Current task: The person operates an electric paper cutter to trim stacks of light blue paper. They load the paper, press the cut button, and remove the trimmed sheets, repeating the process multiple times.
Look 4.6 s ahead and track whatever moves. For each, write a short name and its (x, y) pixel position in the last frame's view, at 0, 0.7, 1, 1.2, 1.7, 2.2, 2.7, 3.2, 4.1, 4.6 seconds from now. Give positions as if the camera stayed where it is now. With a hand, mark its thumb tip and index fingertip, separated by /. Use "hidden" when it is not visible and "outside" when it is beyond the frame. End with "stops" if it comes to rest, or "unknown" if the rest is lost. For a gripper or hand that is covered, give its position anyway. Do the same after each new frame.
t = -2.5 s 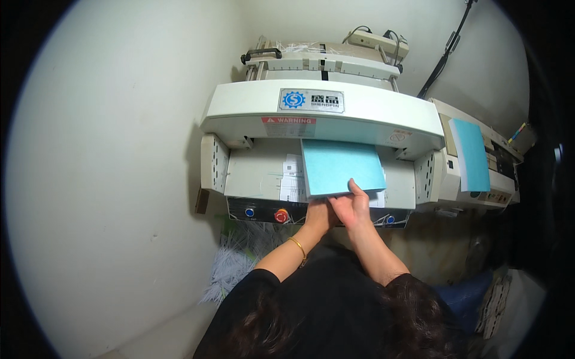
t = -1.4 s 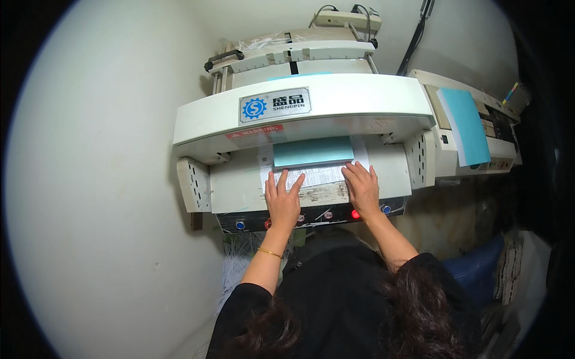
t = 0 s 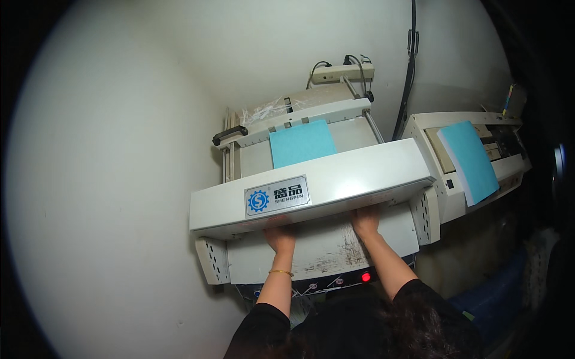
stack of light blue booklets: (304, 151) (303, 152) (302, 152) (302, 155) (292, 136) stops
left hand: (285, 220)/(277, 214) (262, 223)/(265, 216) (265, 222)/(270, 217) (265, 223)/(268, 217) (283, 243)/(273, 231) (273, 304)/(259, 292) (272, 304)/(262, 289) (275, 301)/(264, 285) stops
right hand: (351, 206)/(357, 194) (351, 205)/(357, 195) (351, 206)/(358, 195) (354, 206)/(360, 196) (360, 221)/(363, 208) (403, 257)/(422, 242) (409, 249)/(424, 235) (412, 243)/(418, 233) (405, 251)/(418, 235) (401, 254)/(416, 241)

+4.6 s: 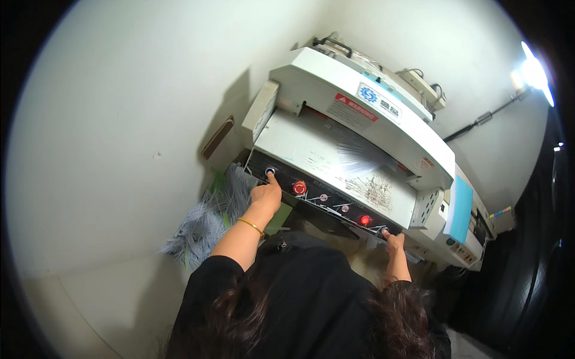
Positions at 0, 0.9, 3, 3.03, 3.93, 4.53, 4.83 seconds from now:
stack of light blue booklets: (377, 81) (377, 81) (377, 81) (377, 81) (357, 150) (358, 158) (365, 166)
white printed backing sheets: (367, 146) (367, 146) (367, 146) (367, 146) (345, 167) (351, 185) (357, 197)
left hand: (268, 194)/(263, 174) (265, 195)/(258, 172) (309, 195)/(313, 185) (310, 184)/(314, 170) (329, 158)/(325, 135) (320, 172)/(311, 159) (318, 172)/(320, 149)
right hand: (381, 230)/(393, 231) (376, 231)/(393, 233) (335, 194)/(342, 178) (347, 190)/(358, 175) (364, 185)/(378, 177) (360, 179)/(357, 177) (365, 180)/(358, 179)

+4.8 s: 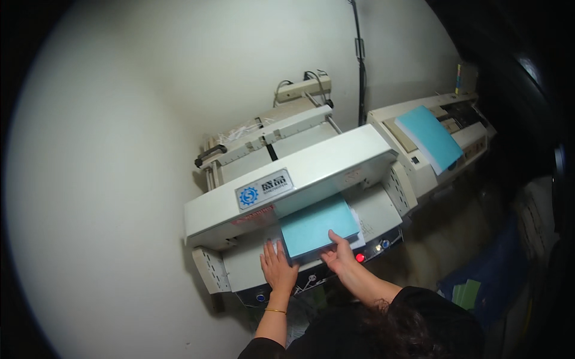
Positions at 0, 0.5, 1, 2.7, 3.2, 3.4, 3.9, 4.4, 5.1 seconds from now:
stack of light blue booklets: (318, 224) (373, 261) (472, 267) hidden hidden hidden hidden hidden hidden
white printed backing sheets: (341, 242) (300, 236) (324, 238) stops
left hand: (294, 259)/(278, 244) (287, 257)/(273, 241) (378, 232)/(363, 196) unknown
right hand: (331, 230)/(327, 232) (406, 281)/(400, 274) (492, 282)/(487, 273) unknown

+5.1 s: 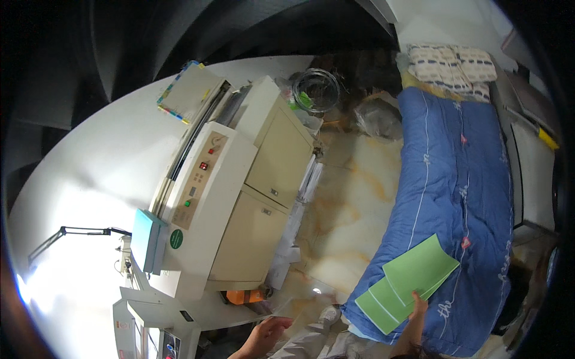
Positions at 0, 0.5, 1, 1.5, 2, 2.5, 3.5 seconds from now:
stack of green booklets: (411, 280) (295, 296) (123, 314) (111, 333) (122, 335) (123, 336) (132, 333)
left hand: (280, 328)/(286, 322) (253, 333)/(224, 303) outside/(116, 353) (112, 356)/(109, 352) (121, 349)/(118, 347) (123, 347)/(118, 344) (135, 348)/(131, 344)
right hand: (412, 292)/(414, 290) (331, 357)/(338, 334) outside/(148, 347) (124, 339)/(116, 331) (130, 331)/(120, 324) (125, 331)/(119, 320) (125, 326)/(121, 322)

